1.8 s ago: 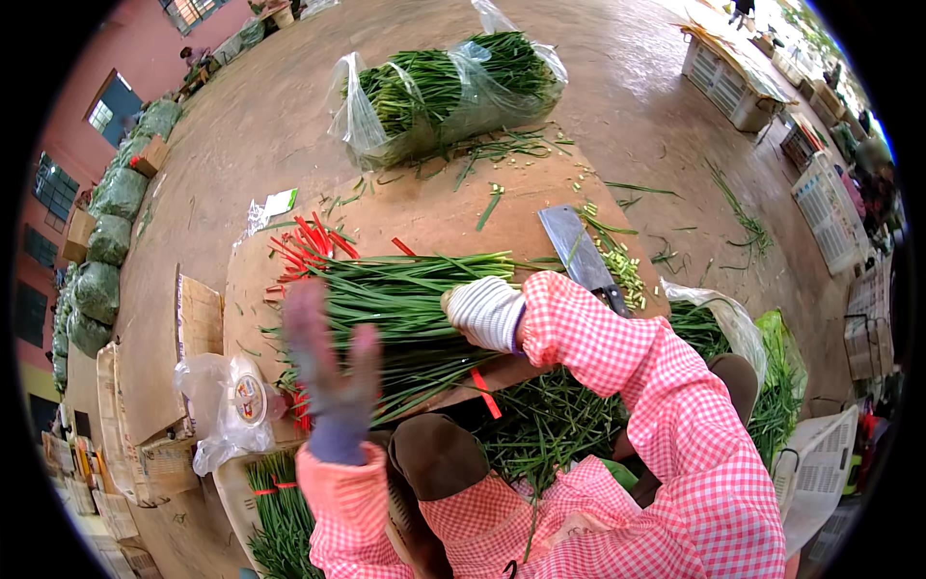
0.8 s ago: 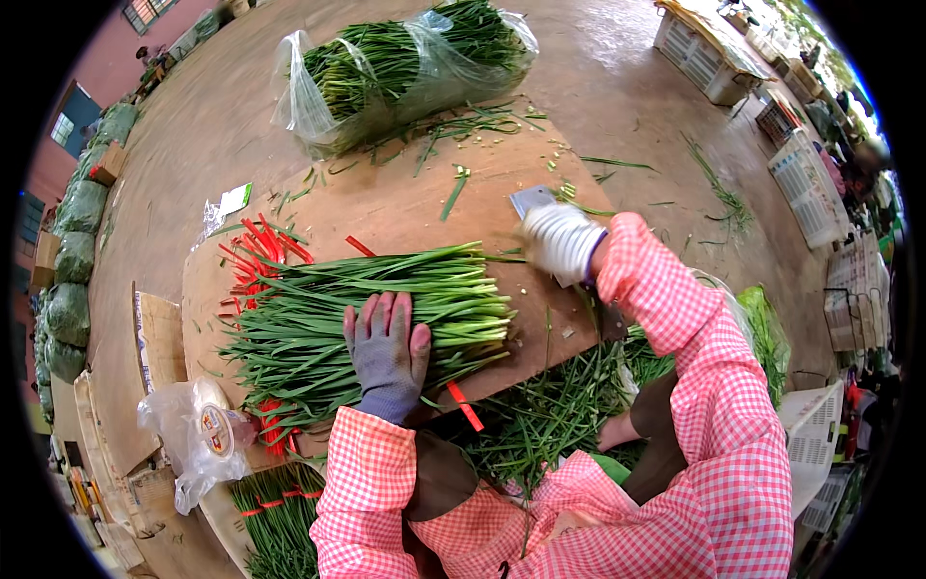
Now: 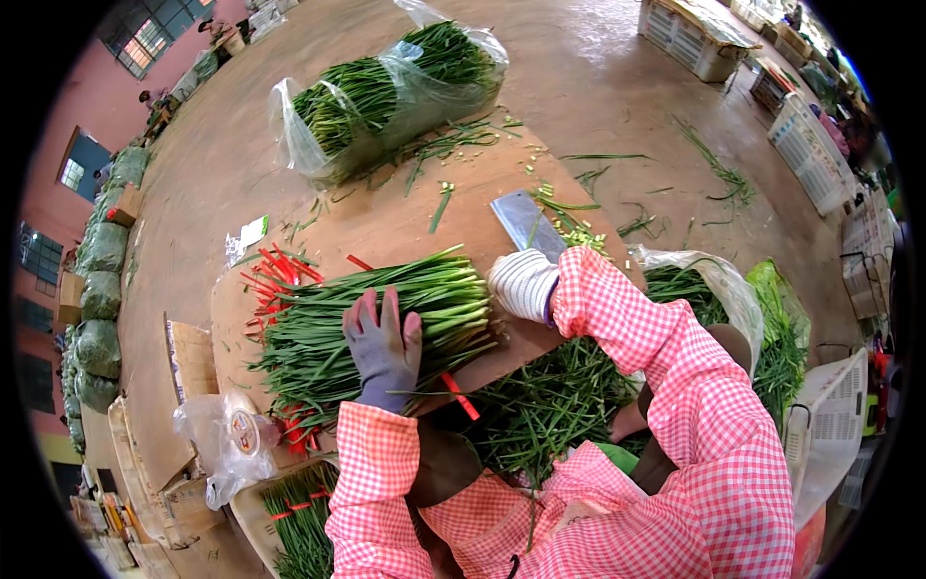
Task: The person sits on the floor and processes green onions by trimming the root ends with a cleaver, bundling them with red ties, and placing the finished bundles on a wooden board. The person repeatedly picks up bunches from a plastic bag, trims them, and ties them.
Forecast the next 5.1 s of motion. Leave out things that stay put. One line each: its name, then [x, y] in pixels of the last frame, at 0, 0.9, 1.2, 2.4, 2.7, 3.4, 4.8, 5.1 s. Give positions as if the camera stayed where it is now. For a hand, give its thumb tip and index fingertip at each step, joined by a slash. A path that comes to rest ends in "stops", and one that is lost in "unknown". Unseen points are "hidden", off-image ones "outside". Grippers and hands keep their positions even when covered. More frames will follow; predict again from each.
single green onion stalk: hidden hidden hidden [425, 188] [594, 184] hidden hidden hidden
left hand: [412, 319]/[388, 292] [496, 368]/[472, 321] [436, 343]/[400, 305] [447, 324]/[402, 283] [444, 323]/[400, 282] [450, 327]/[402, 286] [442, 306]/[398, 275] [480, 358]/[442, 317]
right hand: [504, 292]/[511, 289] [681, 270]/[684, 267] [662, 266]/[665, 265] [467, 252]/[463, 252] [601, 311]/[600, 317] [454, 288]/[456, 282] [493, 302]/[500, 304] [557, 274]/[556, 267]

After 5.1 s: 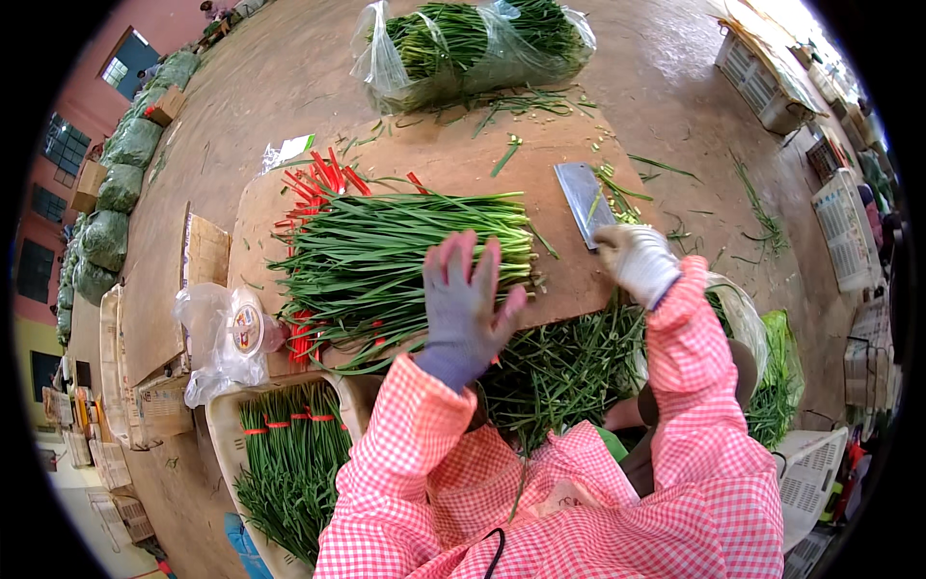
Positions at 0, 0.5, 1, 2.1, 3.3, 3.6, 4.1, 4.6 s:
left hand: [521, 297]/[497, 246] [559, 390]/[556, 355] [442, 309]/[431, 277] [445, 334]/[425, 296] [385, 339]/[361, 312] [354, 348]/[331, 328] [356, 345]/[333, 325] [354, 330]/[330, 307]
right hand: [605, 244]/[604, 238] [744, 316]/[742, 309] [521, 280]/[513, 272] [445, 260]/[449, 249] [388, 314]/[383, 310] [404, 306]/[414, 303] [367, 269]/[370, 253] [357, 264]/[356, 255]

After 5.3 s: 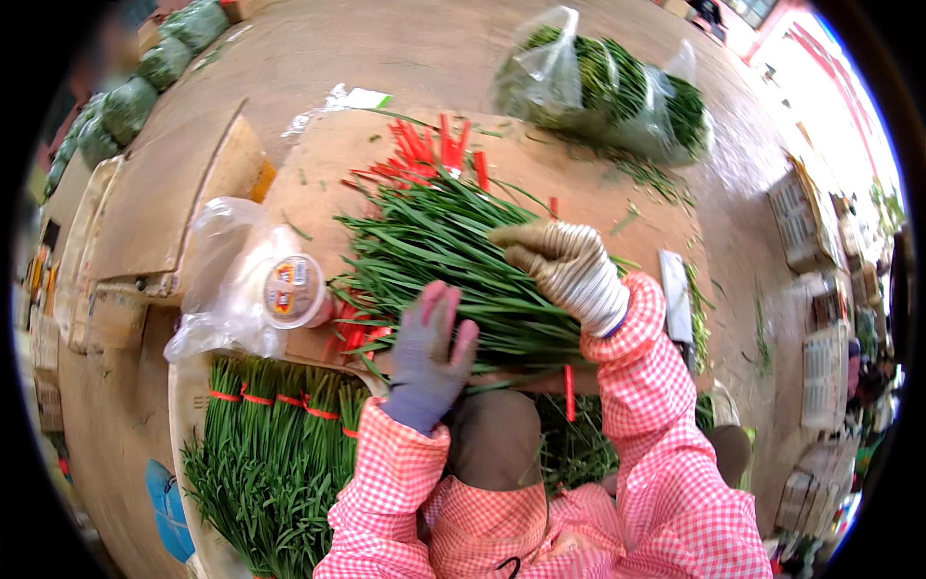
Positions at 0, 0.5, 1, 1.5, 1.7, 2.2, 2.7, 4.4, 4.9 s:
bunch of green onions: hidden hidden hidden [673, 392] [673, 392] [673, 392] [675, 401] [670, 434] [692, 447]
left hand: [466, 327]/[452, 291] [470, 352]/[463, 312] [649, 412]/[663, 390] [690, 413]/[679, 409] [672, 428]/[661, 425] [665, 443]/[679, 420] [648, 411]/[659, 378] [642, 461]/[638, 462] [624, 441]/[622, 440]
right hand: [509, 256]/[502, 241] [679, 433]/[676, 424] [713, 475]/[709, 473] [662, 468]/[656, 465] [641, 481]/[636, 480] [648, 482]/[643, 482] [663, 443]/[656, 441] [646, 458]/[646, 455] [673, 482]/[676, 475]

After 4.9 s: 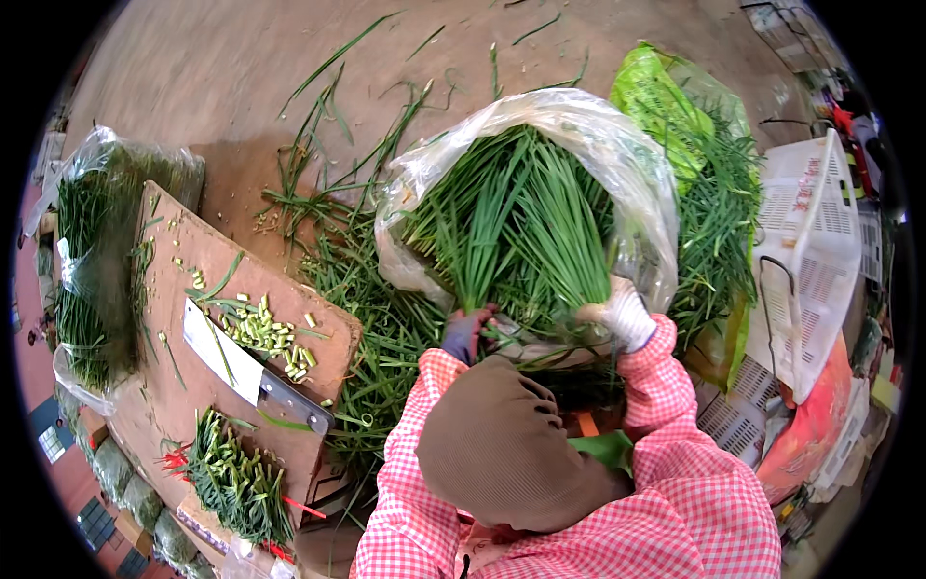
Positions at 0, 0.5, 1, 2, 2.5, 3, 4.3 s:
bunch of green onions: [561, 232] [709, 190] [343, 35] [120, 499] [115, 508] outside outside
left hand: [490, 311]/[492, 304] [452, 339]/[447, 308] [503, 559]/[442, 446] [133, 565]/[91, 499] [155, 562]/[120, 525] outside outside
right hand: [581, 310]/[584, 284] [722, 325]/[727, 290] [653, 389]/[651, 192] [333, 537]/[236, 457] [221, 536]/[180, 474] [367, 494]/[363, 467] [392, 551]/[370, 520]

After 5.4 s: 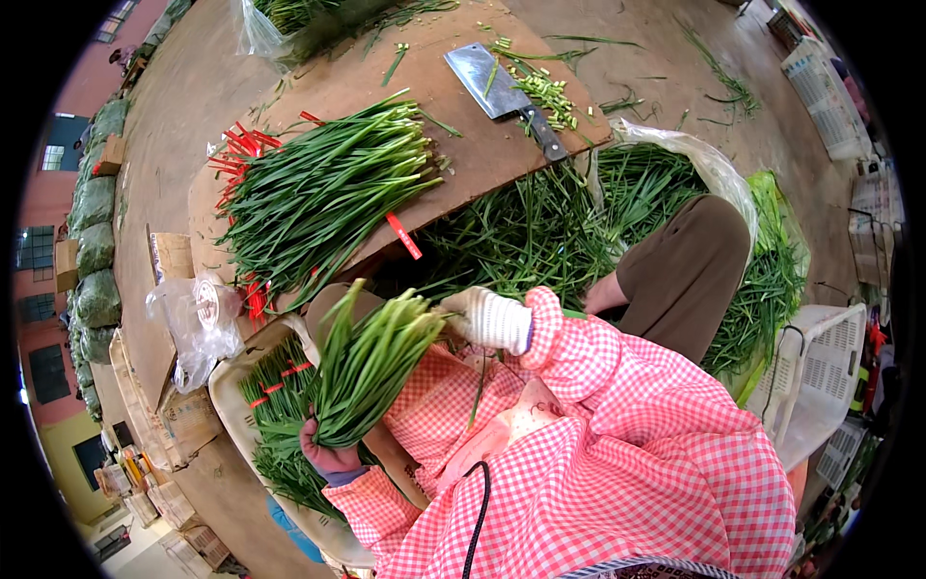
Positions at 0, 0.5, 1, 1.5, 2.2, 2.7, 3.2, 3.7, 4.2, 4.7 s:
bunch of green onions: [362, 373] [347, 362] [363, 348] [362, 351] [360, 351] [354, 346] [358, 340] [361, 349] [357, 353] [353, 351]
left hand: [313, 426]/[311, 407] [299, 403]/[297, 380] [307, 396]/[307, 379] [316, 392]/[315, 373] [314, 389]/[317, 381] [313, 390]/[315, 374] [312, 388]/[314, 370] stops
right hand: [445, 320]/[439, 319] [418, 339]/[410, 321] [508, 295]/[506, 286] [483, 278]/[479, 276] [487, 248]/[489, 252] [408, 314]/[417, 294] [410, 300]/[409, 288] [480, 285]/[485, 270] [480, 255]/[474, 263] [418, 291]/[413, 284]

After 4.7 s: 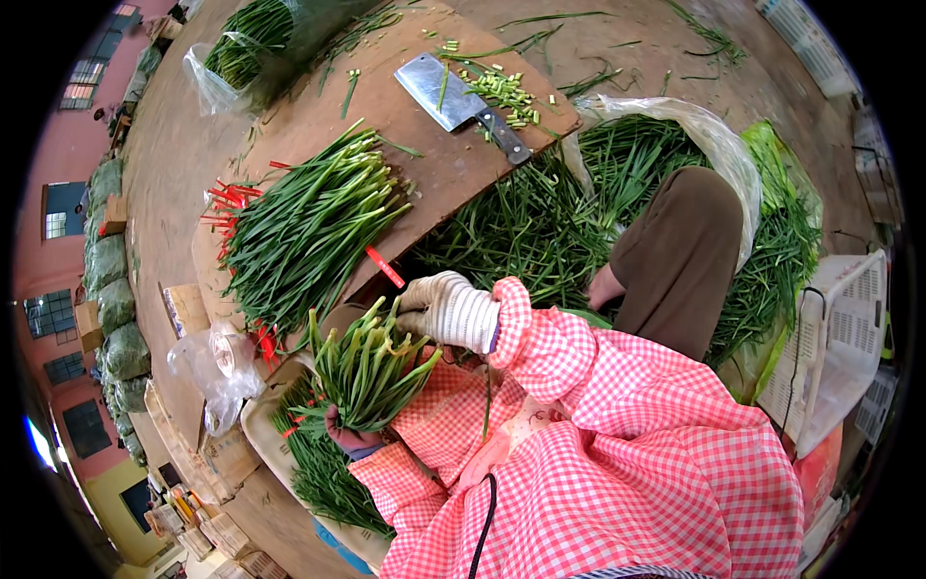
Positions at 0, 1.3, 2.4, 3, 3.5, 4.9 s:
bunch of green onions: [366, 376] [374, 421] [396, 422] [405, 429] [395, 440] [394, 405]
left hand: [330, 410]/[332, 399] [326, 413]/[326, 391] [322, 433]/[315, 422] [322, 448]/[322, 446] [321, 457]/[321, 453] [329, 447]/[321, 434]
right hand: [401, 322]/[398, 314] [431, 342]/[424, 336] [467, 366]/[458, 341] [495, 319]/[495, 310] [449, 378]/[448, 369] [451, 323]/[447, 321]

